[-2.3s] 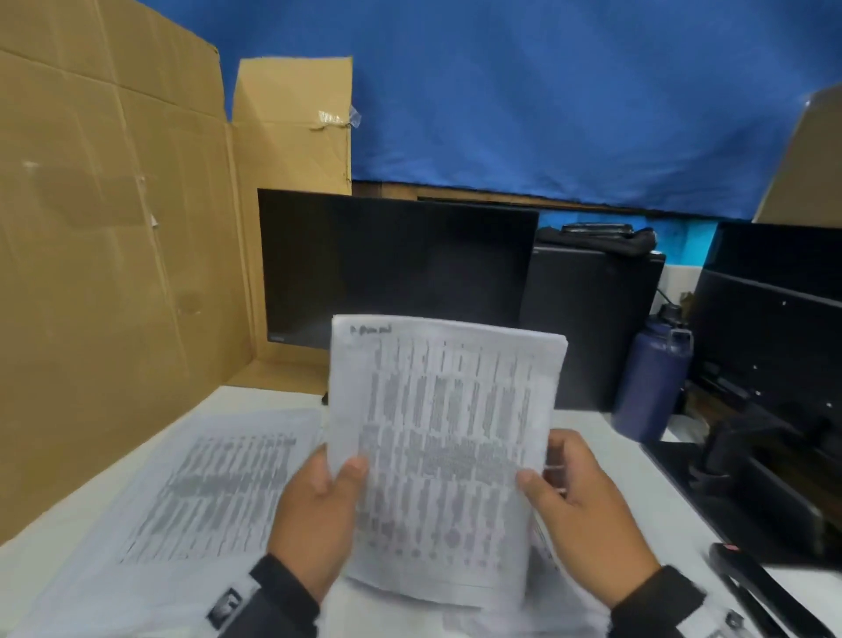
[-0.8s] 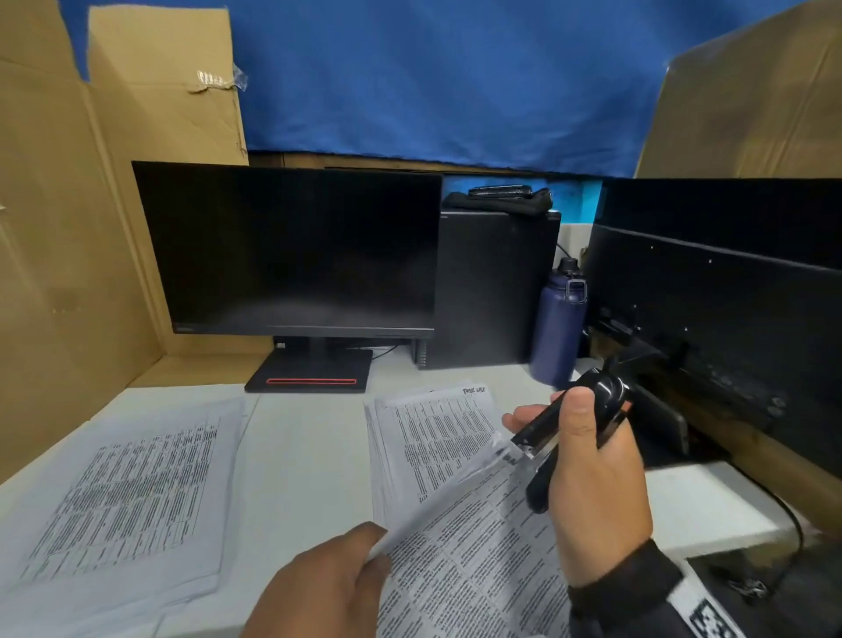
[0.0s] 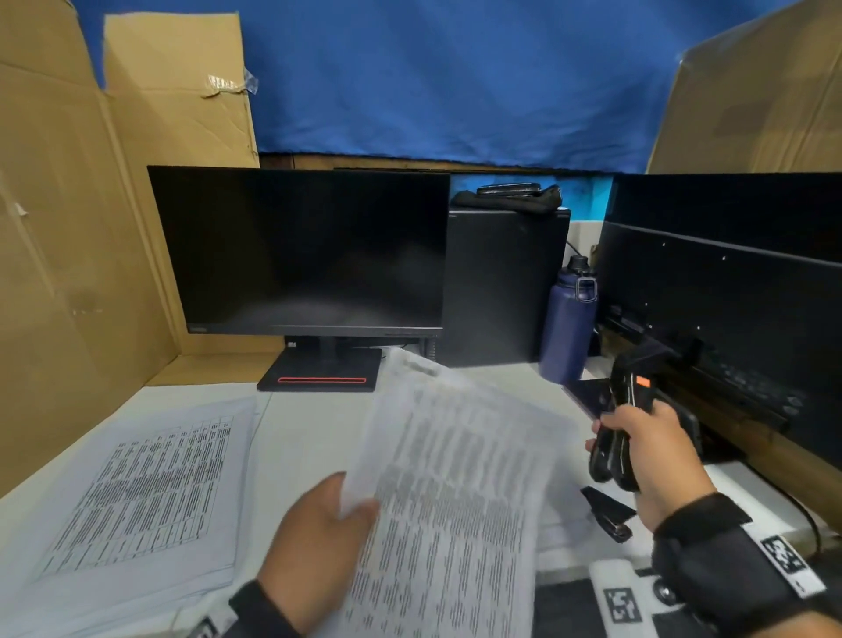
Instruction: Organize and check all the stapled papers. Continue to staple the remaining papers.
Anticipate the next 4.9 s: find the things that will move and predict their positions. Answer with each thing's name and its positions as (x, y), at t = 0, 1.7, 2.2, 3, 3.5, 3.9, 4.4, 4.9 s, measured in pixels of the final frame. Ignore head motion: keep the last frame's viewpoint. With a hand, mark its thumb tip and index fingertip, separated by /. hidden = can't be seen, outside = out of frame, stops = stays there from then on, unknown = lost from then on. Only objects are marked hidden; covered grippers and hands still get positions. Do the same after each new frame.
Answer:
printed paper set with handwritten heading: (454, 506) (390, 446) stops
printed paper set with tables: (142, 493) hidden hidden (179, 462) (197, 482) (251, 456) (266, 472) (376, 565)
printed paper set with tables: hidden hidden hidden (195, 311) (185, 351) (138, 548) stops
large black stapler with orange tab: (624, 424) hidden hidden hidden hidden hidden hidden (631, 511)
small black stapler: (608, 512) hidden hidden (423, 439) (320, 348) (376, 311) (346, 309) (458, 493)

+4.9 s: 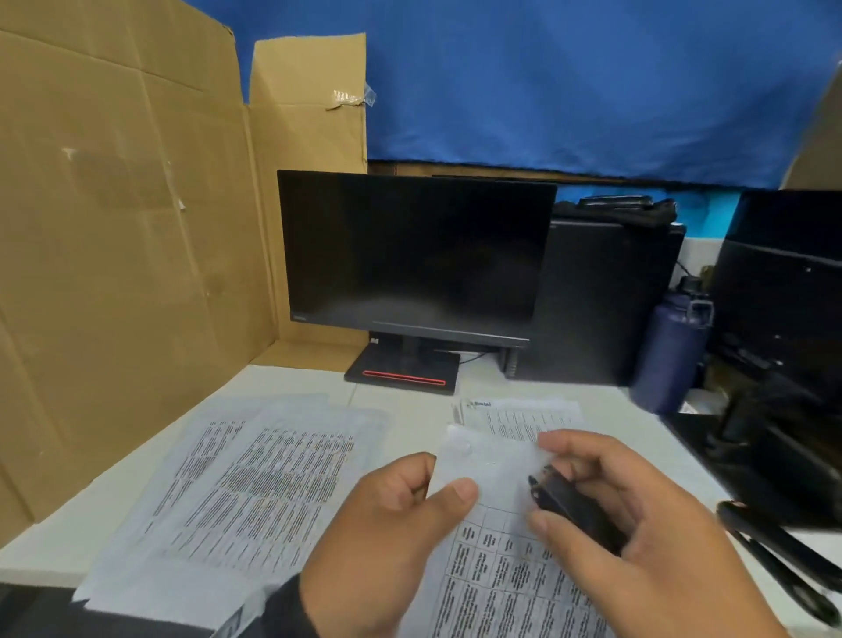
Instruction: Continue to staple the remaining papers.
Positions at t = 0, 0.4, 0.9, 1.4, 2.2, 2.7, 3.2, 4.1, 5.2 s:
printed paper set with tables: (507, 566) (504, 618) outside outside outside outside outside outside outside
small black stapler: (576, 510) (551, 538) (550, 548) (532, 558) (525, 556) (537, 541) (539, 535) (516, 555) (707, 524)
left hand: (482, 491)/(488, 475) (482, 515)/(510, 499) (478, 522)/(514, 508) (494, 511)/(506, 516) (497, 514)/(515, 516) (494, 520)/(517, 510) (492, 519)/(515, 516) (468, 509)/(499, 518) (430, 498)/(449, 511)
right hand: (523, 546)/(527, 469) (500, 560)/(525, 493) (498, 560)/(515, 512) (480, 566)/(520, 541) (484, 568)/(522, 529) (490, 563)/(529, 531) (494, 557)/(534, 520) (506, 543)/(496, 511) (700, 527)/(724, 533)

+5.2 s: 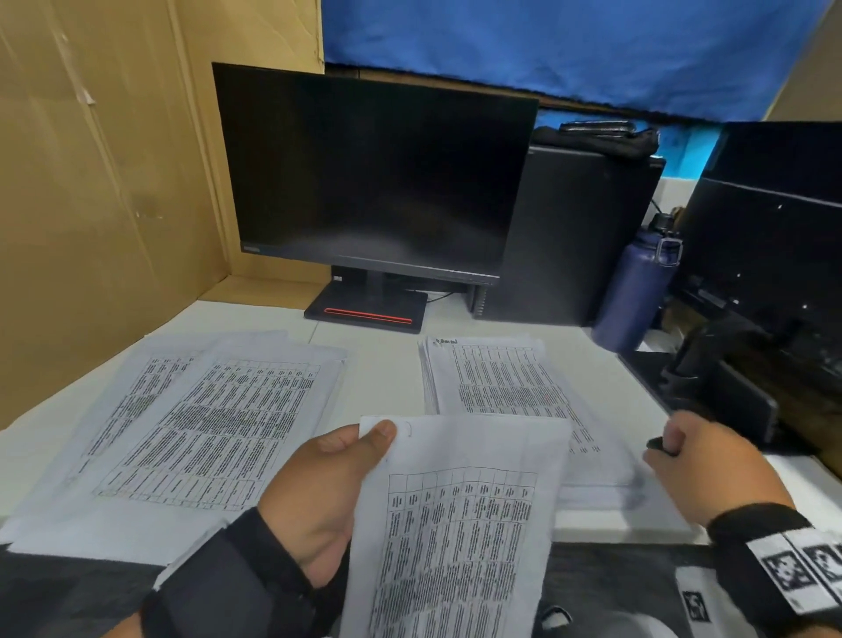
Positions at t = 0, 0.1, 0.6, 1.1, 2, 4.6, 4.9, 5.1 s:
printed paper set with tables: (454, 559) (455, 552) (435, 547) (434, 555) (427, 544) hidden (351, 376) (358, 393)
small black stapler: (658, 447) (665, 455) (677, 485) stops
left hand: (391, 429)/(411, 442) (391, 430)/(411, 444) (412, 441)/(433, 457) (446, 457)/(451, 487) (441, 444)/(431, 479) unknown
right hand: (650, 451)/(671, 455) (654, 466)/(673, 475) (479, 480)/(458, 452) (475, 478)/(459, 472) (458, 474)/(468, 492) unknown

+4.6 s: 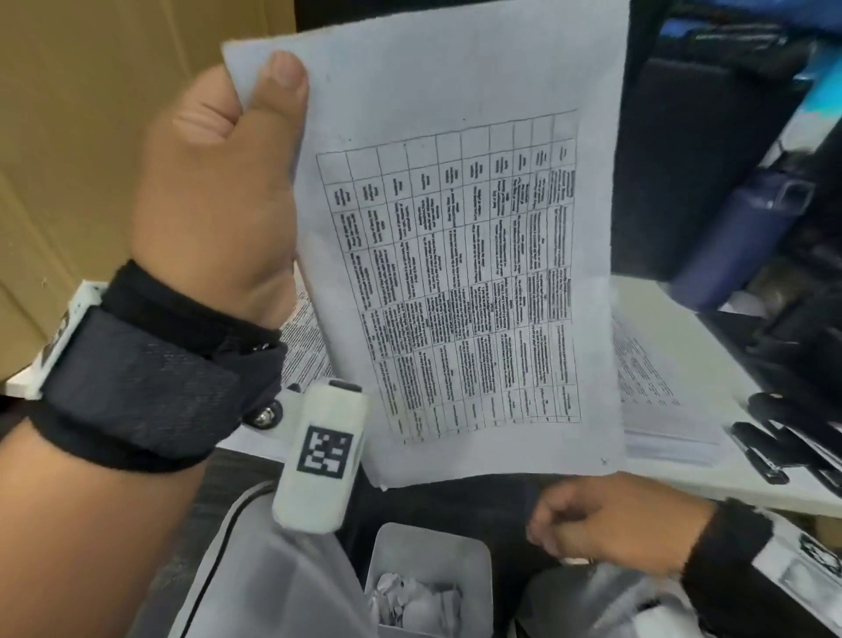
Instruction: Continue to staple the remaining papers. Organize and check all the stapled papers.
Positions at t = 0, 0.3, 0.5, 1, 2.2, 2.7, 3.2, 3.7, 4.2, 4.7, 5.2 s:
printed paper set with tables: hidden (472, 286) (479, 304) (549, 351) (583, 270) (568, 279) (573, 250) (541, 283) (611, 173) (566, 268) (560, 269)

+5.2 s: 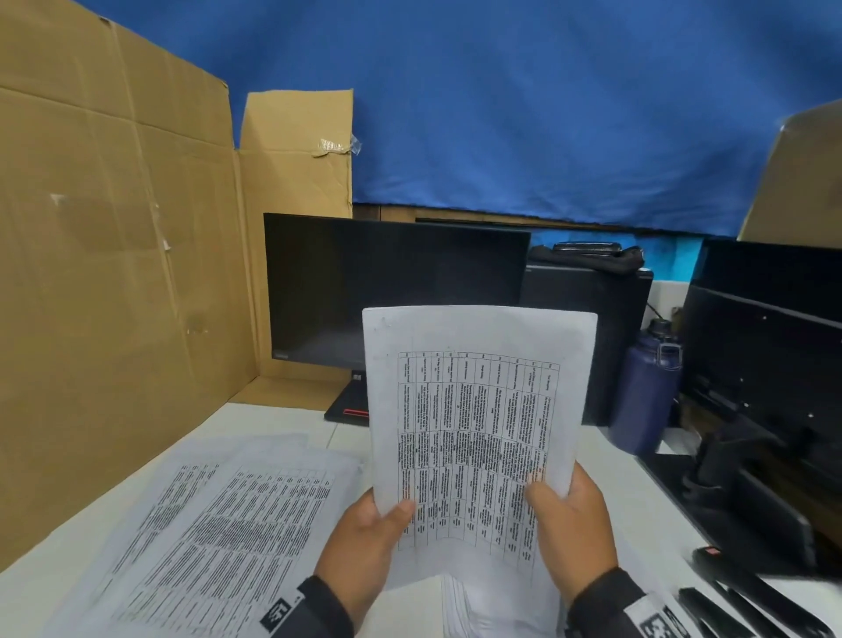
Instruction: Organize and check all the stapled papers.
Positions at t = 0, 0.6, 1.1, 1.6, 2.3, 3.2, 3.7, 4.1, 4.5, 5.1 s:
printed paper set with tables: (471, 454) (462, 457) (439, 528) (490, 589) outside outside (528, 535) (560, 525) (513, 499) (513, 499)
printed paper set with tables: (239, 542) (239, 542) (239, 542) (239, 542) (239, 542) (239, 542) (239, 542) (239, 542) (239, 542) (276, 491)
large black stapler with orange tab: (760, 595) (760, 595) (742, 599) (796, 499) (739, 525) (731, 513) (776, 623) (760, 581) hidden hidden
left hand: (414, 495)/(426, 481) (403, 491)/(411, 500) (358, 529)/(348, 554) (390, 583)/(369, 606) (437, 634)/outside (452, 635)/outside (462, 546)/(464, 535) (477, 520)/(459, 517) (208, 529)/(188, 514) (225, 478)/(232, 452)
right hand: (532, 491)/(519, 476) (496, 493)/(504, 483) (747, 567)/(757, 559) (748, 485)/(757, 482) (800, 473)/(674, 464) (688, 446)/(687, 458) (735, 584)/(753, 615) (714, 555)/(744, 551) (506, 591)/(516, 531) (396, 570)/(422, 511)

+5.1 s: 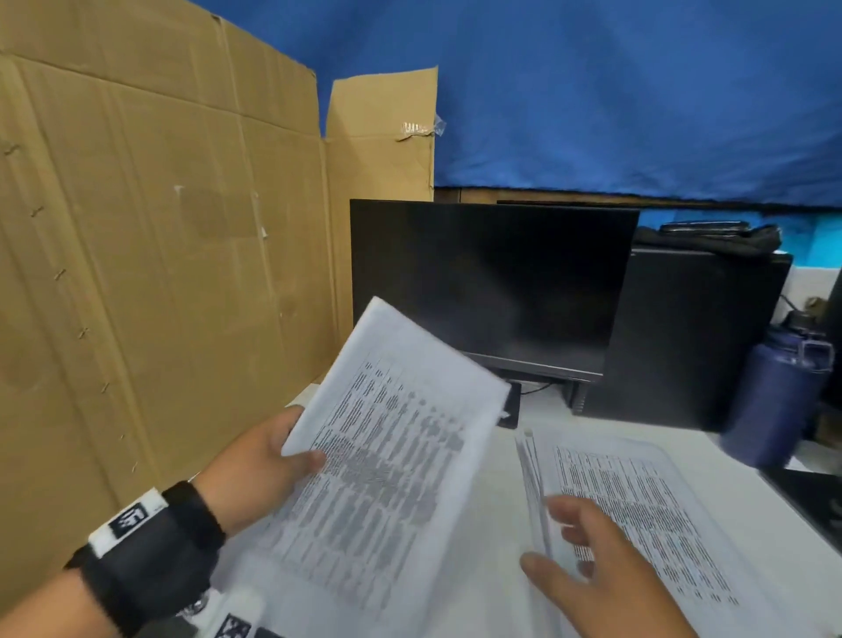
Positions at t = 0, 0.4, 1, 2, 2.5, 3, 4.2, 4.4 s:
printed paper set with tables: (375, 474) (537, 520) (578, 578) outside outside outside outside outside
small black stapler: hidden hidden outside outside (674, 637) outside outside outside
left hand: (329, 457)/(333, 432) (437, 434)/(460, 431) (489, 508)/(508, 490) (645, 632)/(647, 599) (596, 575)/(632, 578) (635, 592)/(666, 586) (633, 601)/(642, 597) (651, 614)/(647, 617)
right hand: (505, 569)/(529, 510) (590, 497)/(587, 471) outside outside/(686, 628) (635, 637)/(663, 612) outside/(668, 605) outside/(668, 615) outside/(654, 631)

